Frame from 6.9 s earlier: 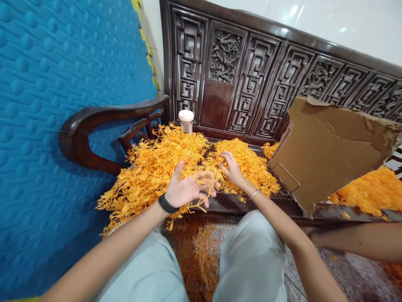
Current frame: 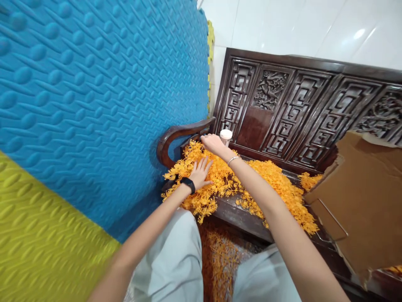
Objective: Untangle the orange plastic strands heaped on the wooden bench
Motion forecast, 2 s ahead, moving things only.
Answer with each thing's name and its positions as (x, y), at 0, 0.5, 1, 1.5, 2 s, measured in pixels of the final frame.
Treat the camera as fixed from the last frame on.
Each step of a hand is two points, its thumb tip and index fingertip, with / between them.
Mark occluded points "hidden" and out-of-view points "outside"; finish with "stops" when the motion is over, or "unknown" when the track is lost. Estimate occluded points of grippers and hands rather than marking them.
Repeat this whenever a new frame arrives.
orange plastic sprig: hidden hidden hidden (211, 126) (223, 104)
left hand: (213, 182)/(212, 162) (219, 182)/(213, 164) stops
right hand: (205, 143)/(203, 141) (214, 121)/(212, 116) (208, 142)/(207, 143) (219, 123)/(217, 119) (223, 91)/(222, 92)

